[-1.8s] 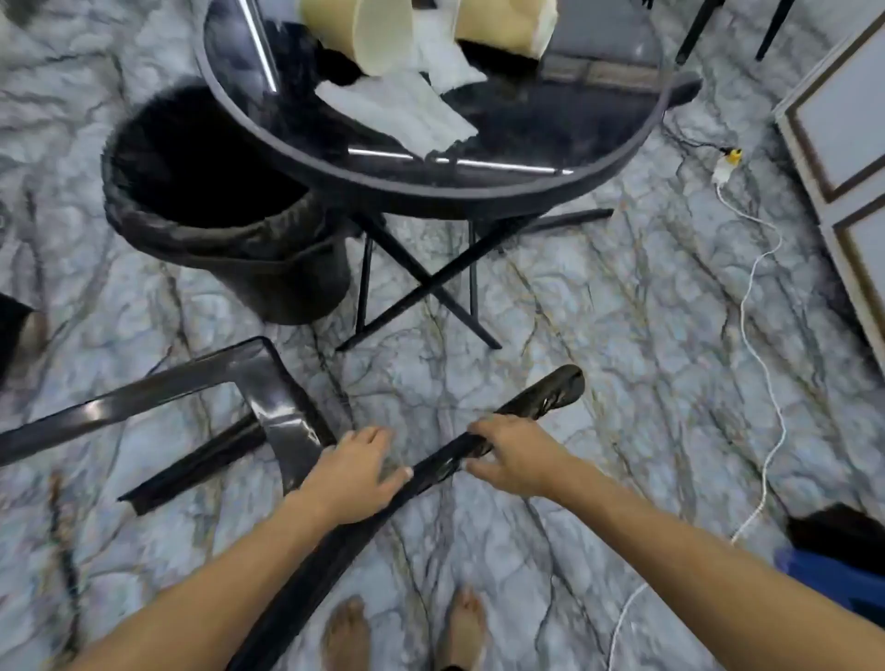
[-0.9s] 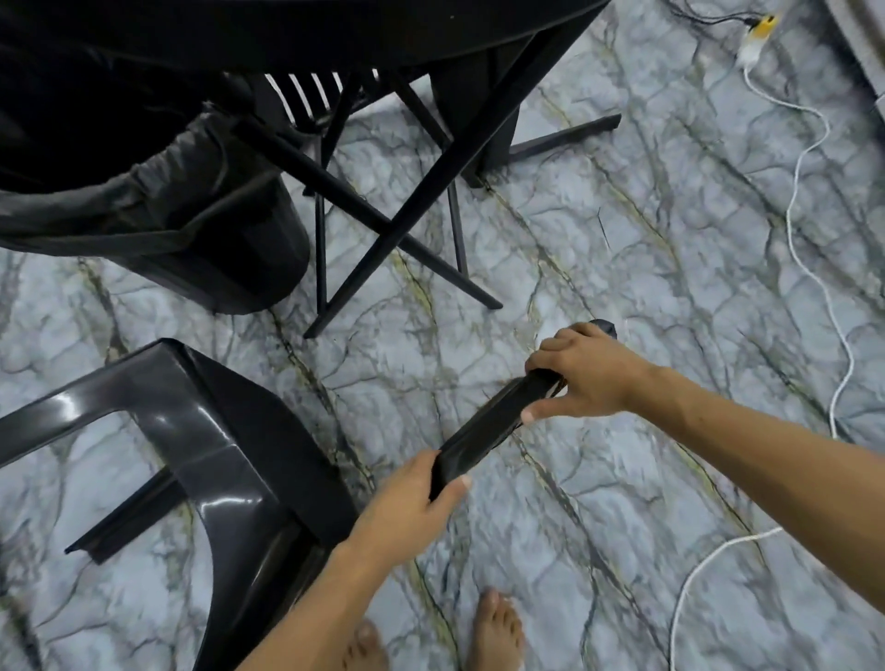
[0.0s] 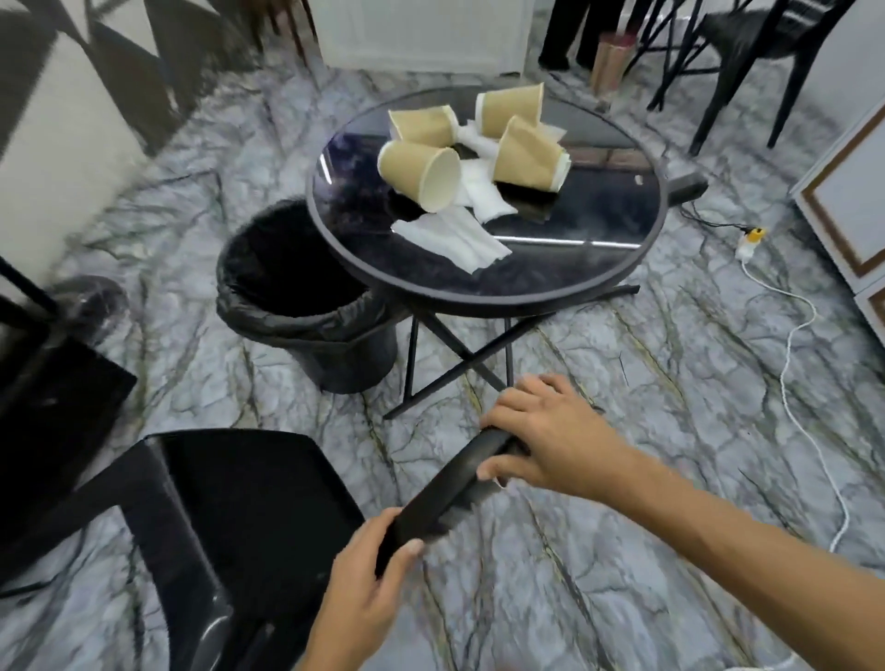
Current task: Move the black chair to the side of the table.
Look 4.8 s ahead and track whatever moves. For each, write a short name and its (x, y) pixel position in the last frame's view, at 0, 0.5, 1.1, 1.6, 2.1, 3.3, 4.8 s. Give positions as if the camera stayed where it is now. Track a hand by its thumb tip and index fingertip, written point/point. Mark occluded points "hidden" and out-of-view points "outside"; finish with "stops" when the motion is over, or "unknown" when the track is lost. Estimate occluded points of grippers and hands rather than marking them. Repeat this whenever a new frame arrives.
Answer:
black plastic chair: (297, 567) (226, 607) outside outside outside outside outside
left hand: (419, 542)/(419, 515) (299, 588)/(325, 567) outside unknown
right hand: (474, 472)/(487, 429) (338, 547)/(376, 475) unknown

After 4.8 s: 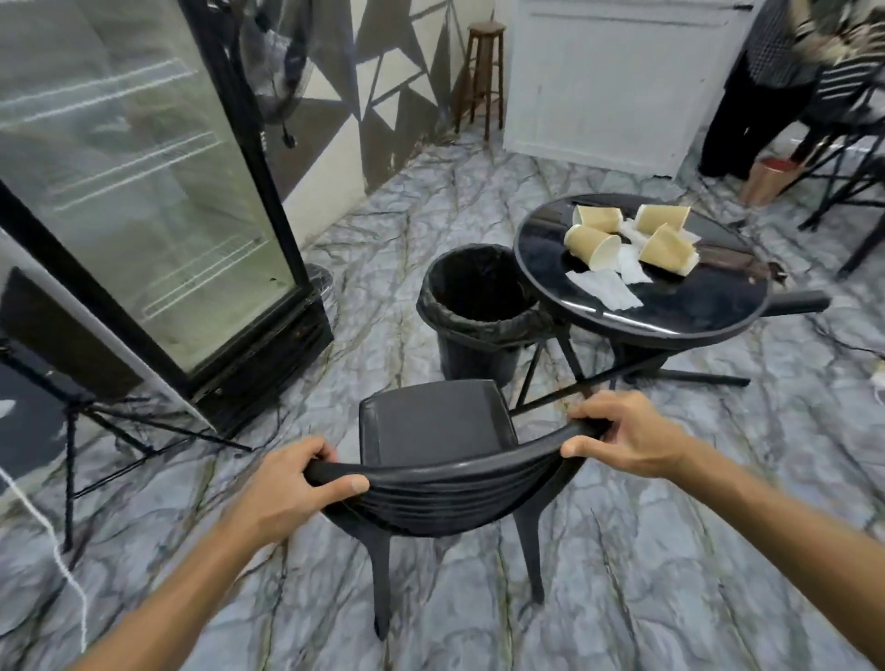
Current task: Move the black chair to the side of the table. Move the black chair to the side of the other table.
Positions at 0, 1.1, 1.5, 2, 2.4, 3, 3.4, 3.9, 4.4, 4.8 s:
black plastic chair: (442, 470) (571, 461) (578, 466) (571, 467) (581, 459) (664, 432) (664, 432) hidden hidden hidden
left hand: (362, 479)/(330, 475) (536, 428)/(504, 410) (534, 435)/(506, 413) (539, 437)/(522, 419) (543, 430)/(529, 406) (753, 398)/(712, 376) outside outside outside outside
right hand: (563, 445)/(570, 427) (748, 490)/(765, 496) (758, 507)/(768, 503) (750, 508)/(763, 479) (756, 500)/(773, 494) outside outside outside outside outside

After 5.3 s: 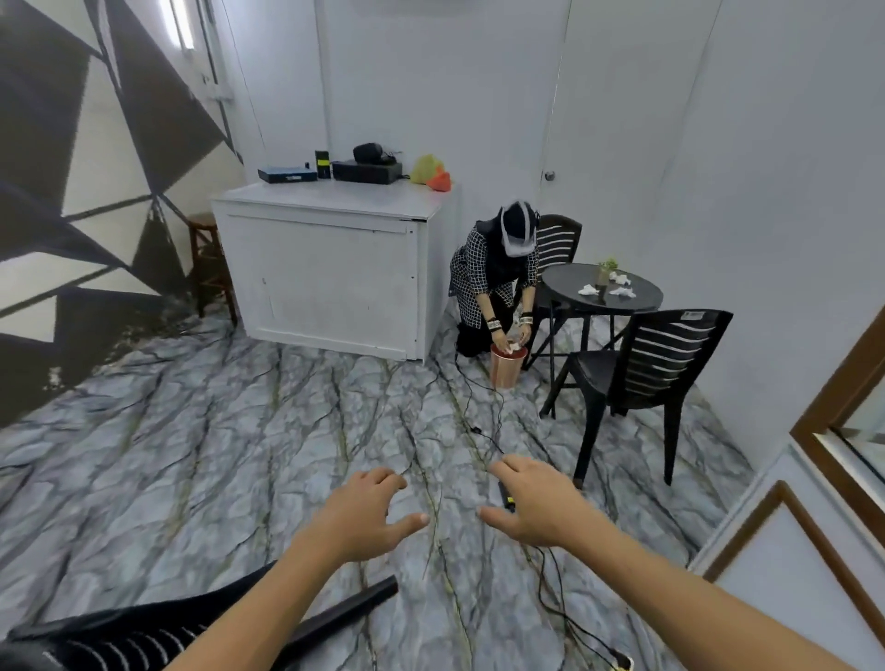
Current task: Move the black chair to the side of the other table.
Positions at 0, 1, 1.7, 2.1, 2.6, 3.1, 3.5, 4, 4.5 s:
left hand: (428, 512)/(405, 479) (421, 344)/(394, 344) (347, 300)/(327, 305) (292, 288)/(270, 294) (249, 287)/(222, 299) (185, 312)/(158, 329) (111, 348)/(74, 375) (74, 422)/(49, 460) (120, 488)/(110, 523)
right hand: (476, 502)/(488, 463) (446, 336)/(440, 323) (361, 287)/(354, 279) (310, 277)/(300, 273) (258, 272)/(243, 271) (189, 295)/(165, 296) (111, 326)/(81, 333) (46, 404)/(19, 421) (97, 483)/(69, 507)

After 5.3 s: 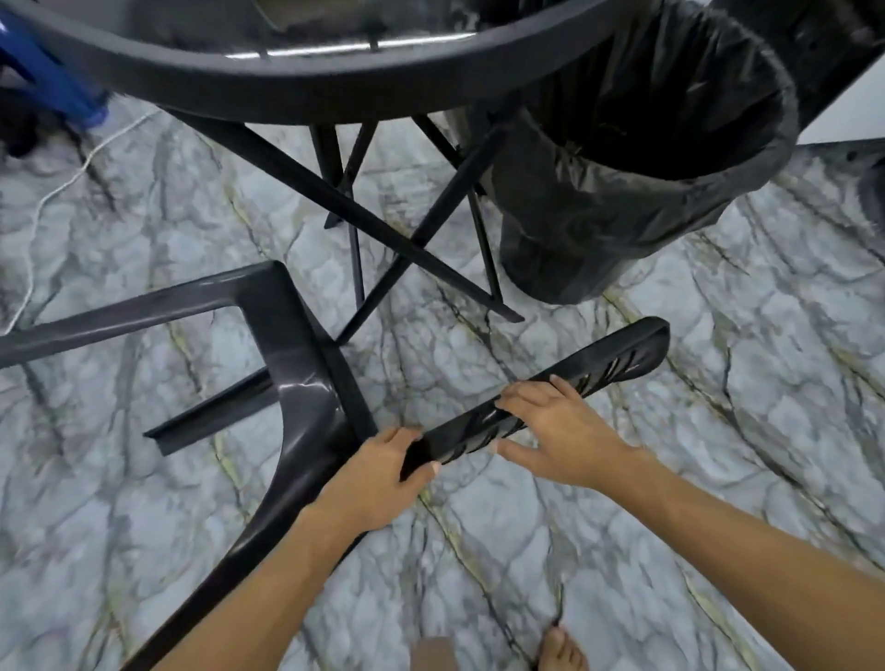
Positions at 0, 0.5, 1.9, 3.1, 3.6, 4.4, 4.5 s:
black plastic chair: (325, 429) (325, 438) (329, 491) hidden hidden hidden hidden
left hand: (434, 462)/(419, 430) (429, 465)/(412, 435) (529, 452)/(511, 432) unknown
right hand: (493, 441)/(495, 396) (498, 430)/(499, 390) (556, 436)/(573, 400) unknown

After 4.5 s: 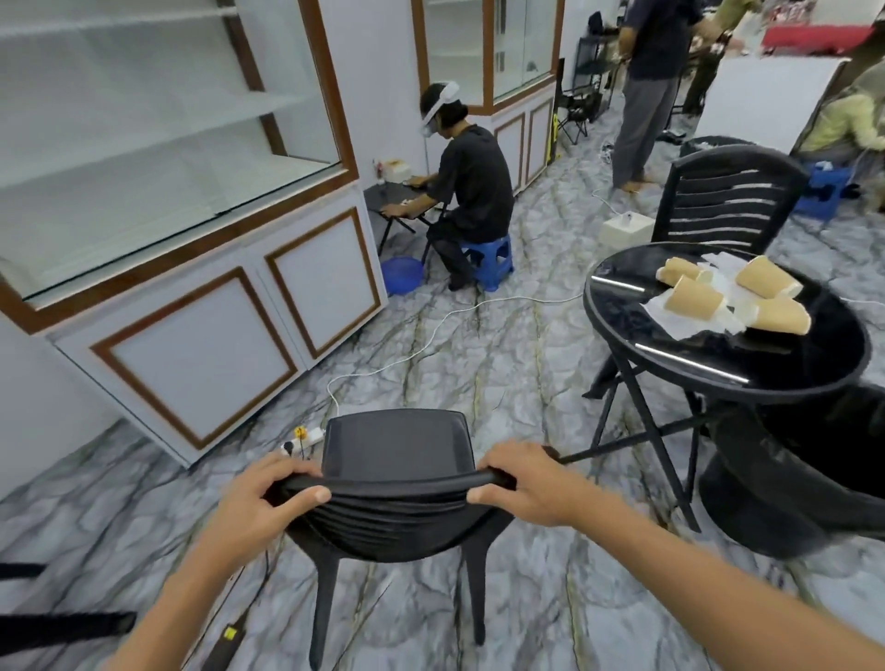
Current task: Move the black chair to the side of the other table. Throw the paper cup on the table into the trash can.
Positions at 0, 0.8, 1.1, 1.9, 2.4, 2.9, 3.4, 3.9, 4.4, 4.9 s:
black plastic chair: (401, 498) (399, 529) (407, 528) (562, 517) (630, 519) (619, 526) (621, 526) (617, 468) stops
left hand: (323, 491)/(324, 481) (291, 590)/(289, 560) (306, 582)/(304, 560) (533, 492)/(516, 478) (633, 470)/(604, 460) (618, 485)/(581, 460) (629, 493)/(590, 463) (669, 476)/(671, 445) outside outside
right hand: (467, 492)/(487, 488) (475, 495)/(479, 473) (491, 505)/(506, 488) (750, 564)/(769, 562) outside (861, 594)/(863, 583) (863, 600)/(862, 583) outside outside outside

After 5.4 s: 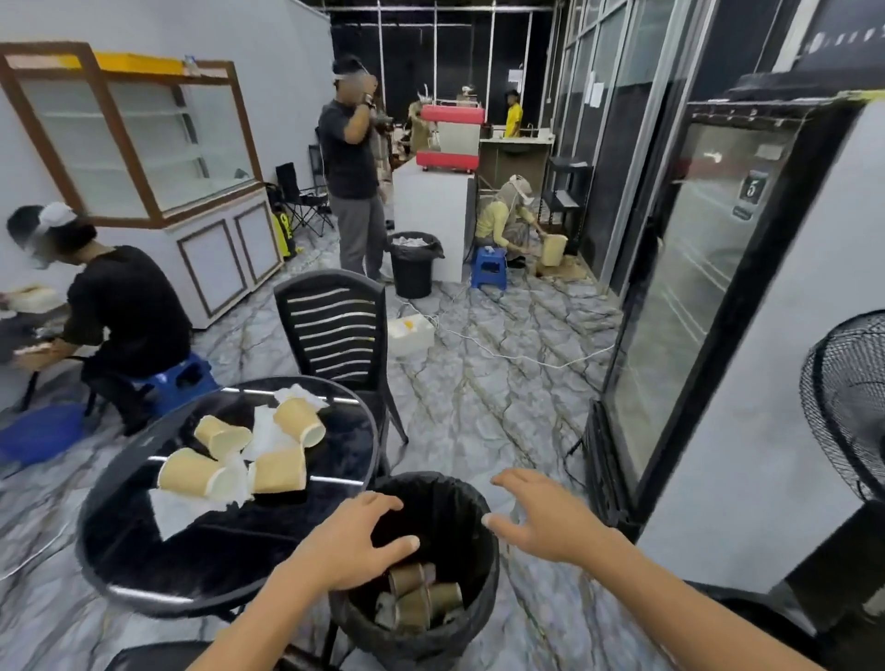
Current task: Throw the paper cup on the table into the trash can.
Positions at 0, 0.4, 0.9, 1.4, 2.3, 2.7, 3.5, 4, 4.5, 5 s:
tan paper cup: (299, 422) (299, 422) (299, 422) (299, 422) (293, 415) (319, 408) (437, 438) (428, 496) (434, 502) (434, 502)
dented tan paper cup: (278, 470) (278, 470) (278, 470) (278, 470) (293, 469) (303, 459) (414, 471) (409, 529) (413, 549) (415, 529)
left hand: (416, 535)/(403, 498) (422, 485)/(397, 466) (353, 466)/(324, 459) (313, 467)/(283, 448) (322, 485)/(295, 438) (341, 465)/(300, 433) (450, 479)/(407, 448) (441, 534)/(396, 511) (437, 547)/(393, 535) (431, 526)/(400, 518)
right hand: (483, 515)/(491, 476) (476, 454)/(473, 434) (390, 429)/(383, 410) (329, 423)/(327, 405) (291, 430)/(298, 395) (322, 424)/(322, 393) (439, 457)/(439, 427) (433, 519)/(430, 487) (436, 533)/(435, 510) (430, 485)/(426, 466)

